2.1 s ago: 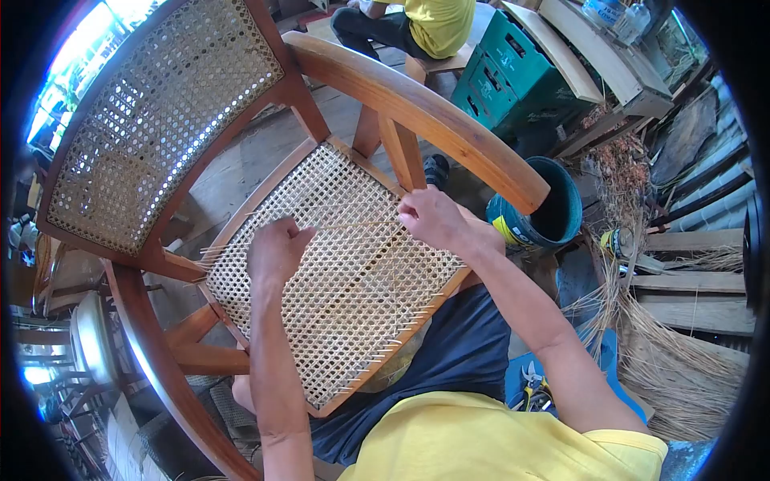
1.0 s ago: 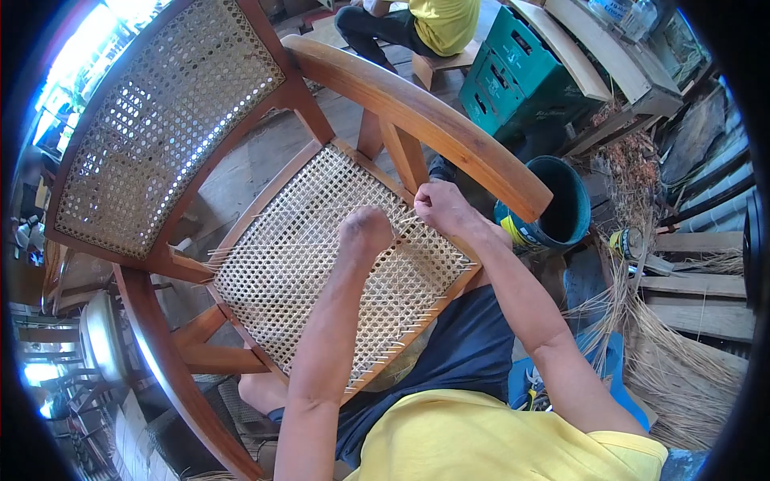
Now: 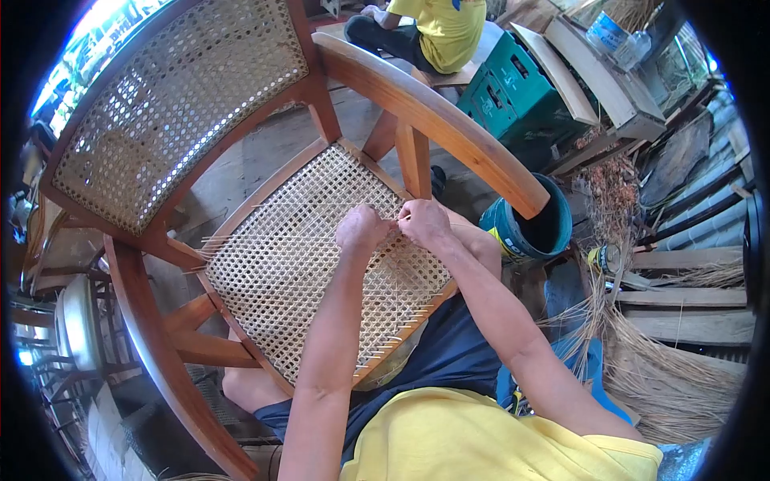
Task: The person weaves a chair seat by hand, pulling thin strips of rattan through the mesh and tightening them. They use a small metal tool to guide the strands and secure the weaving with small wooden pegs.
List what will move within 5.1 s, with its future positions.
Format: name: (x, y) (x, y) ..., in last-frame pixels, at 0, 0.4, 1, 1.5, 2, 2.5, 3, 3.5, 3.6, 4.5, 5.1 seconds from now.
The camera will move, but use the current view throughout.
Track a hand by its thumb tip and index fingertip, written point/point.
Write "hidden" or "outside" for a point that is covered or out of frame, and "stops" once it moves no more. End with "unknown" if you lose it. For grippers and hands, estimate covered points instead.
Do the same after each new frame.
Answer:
thin rattan strand: (395, 220) (338, 216) (391, 218) (395, 220) (391, 226) (386, 223) (393, 219) (384, 225) (383, 223) (376, 220) (383, 223)
small metal weaving tool: hidden hidden (354, 231) hidden hidden hidden (280, 229) (366, 213) (359, 211) (299, 216) (317, 216)
left hand: (394, 225)/(374, 234) (267, 218)/(252, 235) (353, 234)/(347, 235) (375, 223)/(359, 224) (373, 233)/(368, 234) (380, 225)/(365, 231) (295, 230)/(287, 240) (368, 224)/(364, 213) (361, 221)/(359, 210) (315, 217)/(310, 218) (332, 215)/(330, 219)
right hand: (402, 220)/(403, 220) (402, 212)/(399, 208) (395, 209)/(396, 209) (405, 211)/(407, 208) (402, 214)/(405, 214) (393, 221)/(396, 218) (397, 213)/(403, 212) (390, 222)/(395, 221) (392, 221)/(394, 220) (433, 212)/(438, 211) (455, 217)/(470, 224)

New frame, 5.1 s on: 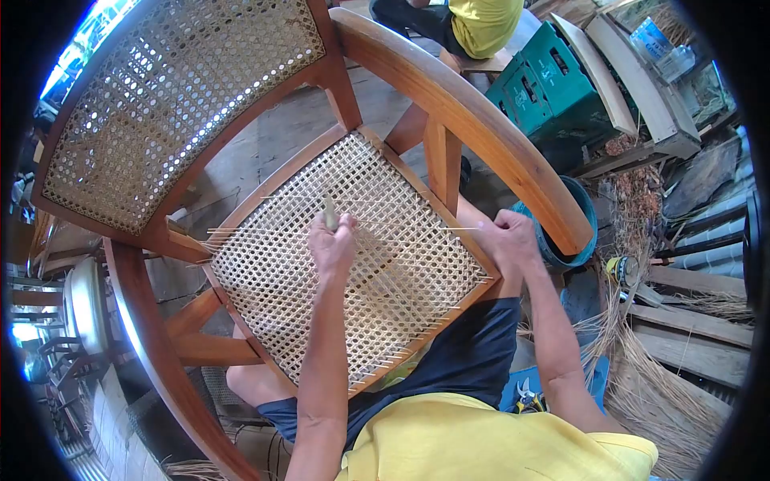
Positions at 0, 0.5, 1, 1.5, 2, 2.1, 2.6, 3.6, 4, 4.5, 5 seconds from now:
thin rattan strand: (403, 228) (399, 232) (365, 228) (256, 215) (331, 208) (327, 209) (311, 221) (441, 232) (390, 221) (400, 223) (392, 221)
small metal weaving tool: (331, 215) (339, 217) (336, 217) (220, 209) (216, 209) (216, 209) (215, 212) (433, 232) (356, 246) hidden hidden
left hand: (348, 215)/(345, 219) (360, 215)/(359, 218) (350, 224)/(349, 223) (233, 209)/(227, 212) (232, 209)/(228, 215) (228, 208)/(221, 208) (231, 213)/(227, 219) (436, 264)/(433, 257) (357, 256)/(357, 254) (371, 231)/(368, 227) (383, 235)/(379, 237)
right hand: (482, 227)/(497, 235) (508, 254)/(512, 237) (369, 228)/(371, 225) (266, 220)/(276, 213) (342, 219)/(347, 218) (338, 218)/(344, 217) (337, 222)/(342, 221) (414, 190)/(408, 182) (411, 215)/(404, 209) (423, 215)/(413, 205) (406, 215)/(400, 210)

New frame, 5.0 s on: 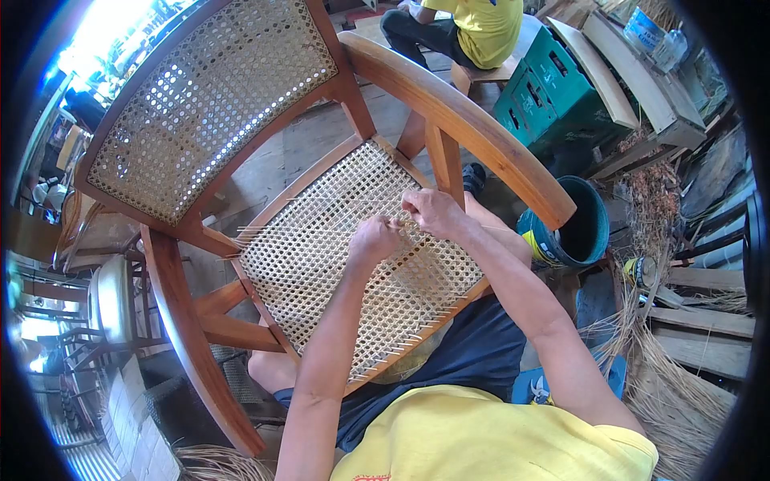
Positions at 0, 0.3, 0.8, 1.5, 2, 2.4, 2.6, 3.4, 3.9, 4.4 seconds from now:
thin rattan strand: (402, 216) (399, 222) (410, 219) (400, 218) (377, 198) (362, 206) (363, 203) (394, 216) (402, 216) (407, 224)
small metal weaving tool: hidden hidden (361, 212) (345, 194) (356, 196) (331, 198) (329, 183) (371, 224) (403, 241) (378, 226)
left hand: (394, 229)/(392, 232) (394, 228)/(391, 230) (373, 219)/(362, 233) (360, 208)/(346, 212) (370, 215)/(356, 213) (349, 217)/(340, 220) (348, 199)/(338, 206) (372, 221)/(362, 237) (398, 245)/(393, 241) (373, 230)/(367, 235)
right hand: (415, 211)/(409, 207) (412, 206)/(415, 202) (422, 210)/(431, 209) (415, 203)/(422, 193) (381, 179)/(384, 184) (362, 183)/(369, 201) (373, 198)/(379, 208) (399, 211)/(399, 213) (405, 216)/(408, 216) (405, 215)/(409, 212)

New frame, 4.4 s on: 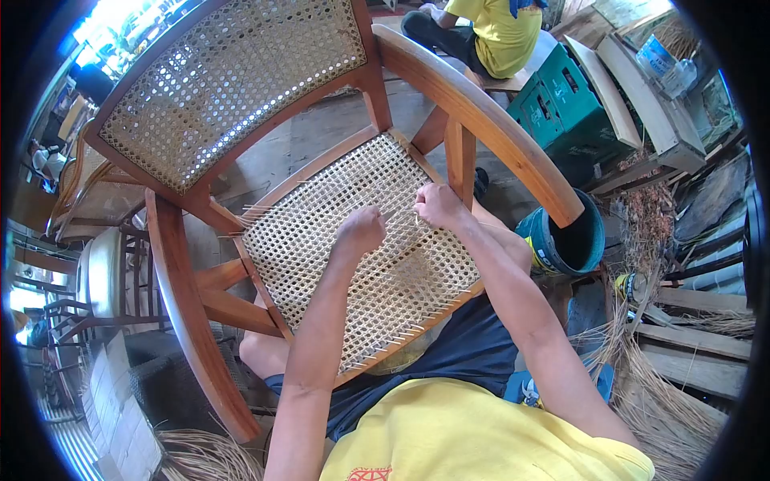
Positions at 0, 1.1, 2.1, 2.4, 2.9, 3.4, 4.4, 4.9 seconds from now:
thin rattan strand: (416, 216) (407, 216) (394, 207) (406, 207) (399, 208) (390, 209) (395, 207) (387, 209)
left hand: (384, 218)/(377, 223) (398, 212)/(378, 216) (380, 211)/(369, 213) (382, 209)/(378, 208) (390, 211)/(380, 217) (366, 208)/(347, 210) (371, 207)/(368, 207) (381, 211)/(363, 219)
right hand: (416, 207)/(419, 205) (416, 211)/(416, 210) (406, 203)/(409, 204) (415, 199)/(422, 199) (404, 204)/(410, 202) (407, 210)/(406, 206) (403, 199)/(404, 199) (399, 206)/(398, 204)

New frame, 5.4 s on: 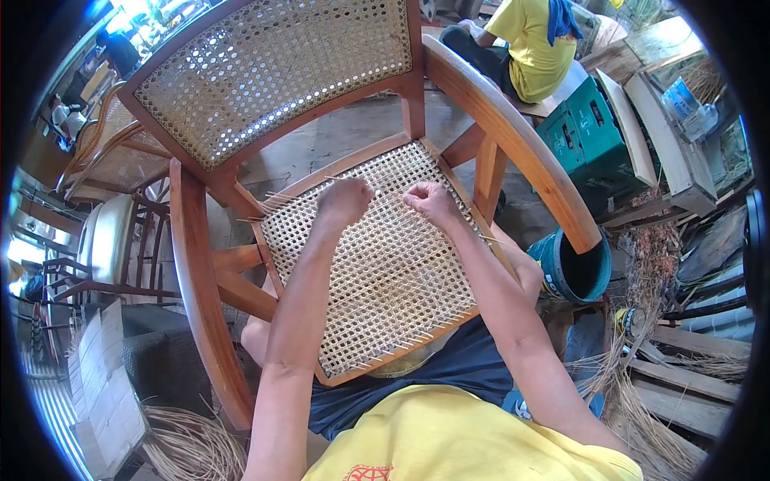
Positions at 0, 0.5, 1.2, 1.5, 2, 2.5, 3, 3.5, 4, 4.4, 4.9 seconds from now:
thin rattan strand: (393, 195) (410, 213) (390, 211) (386, 192) (401, 206) (392, 212) (439, 232) (437, 226) (440, 220) stops
small metal weaving tool: hidden hidden hidden hidden hidden hidden (326, 233) (340, 243) (341, 241) (341, 236) (371, 190)
left hand: (376, 194)/(362, 196) (389, 208)/(384, 207) (368, 205)/(350, 207) (377, 195)/(361, 195) (383, 206)/(378, 205) (392, 206)/(373, 224) (342, 227)/(330, 247) (360, 243)/(346, 253) (360, 243)/(347, 251) (359, 235)/(347, 245) (374, 208)/(361, 199)
right hand: (402, 199)/(404, 200) (420, 208)/(426, 210) (408, 213)/(411, 211) (394, 194)/(395, 197) (410, 207)/(414, 208) (397, 212)/(401, 210) (455, 243)/(452, 256) (450, 210)/(449, 215) (458, 207)/(449, 210) (465, 209)/(463, 215) (457, 203)/(461, 219)

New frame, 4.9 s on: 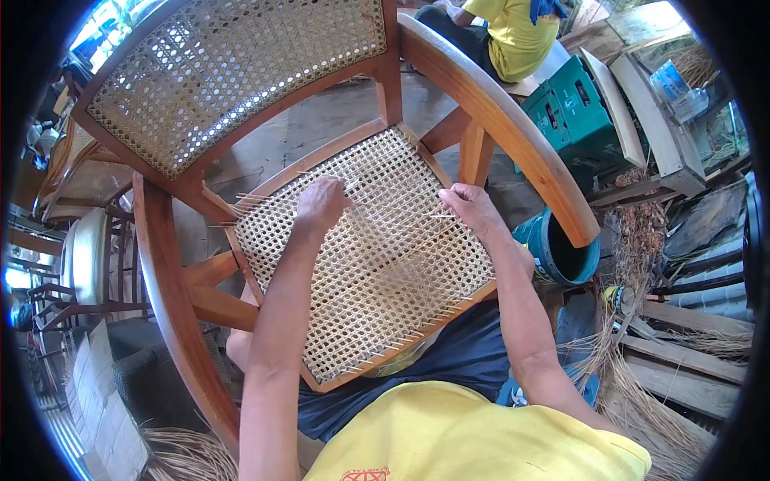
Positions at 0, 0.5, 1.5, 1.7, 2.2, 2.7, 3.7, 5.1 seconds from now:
wooden armchair with woven cane seat: (337, 198) (337, 198) (337, 198) (337, 198) (337, 198) (341, 221) (332, 204) (338, 211)
thin rattan strand: (427, 214) (435, 216) (420, 213) (420, 213) (398, 213) (385, 219) (357, 199) (388, 202)
small metal weaving tool: (348, 184) (351, 188) (360, 197) (363, 188) (306, 175) hidden hidden hidden
left hand: (352, 203)/(337, 194) (360, 200)/(339, 199) (369, 207)/(351, 204) (374, 203)/(350, 203) (311, 190)/(287, 180) (260, 189)/(232, 191) (245, 228)/(236, 212) (250, 177)/(230, 184)
right hand: (441, 193)/(446, 209) (448, 214)/(461, 221) (430, 217)/(434, 214) (431, 216)/(434, 214) (427, 223)/(433, 216) (408, 362)/(408, 365) (426, 333)/(413, 326) (540, 372)/(544, 368)

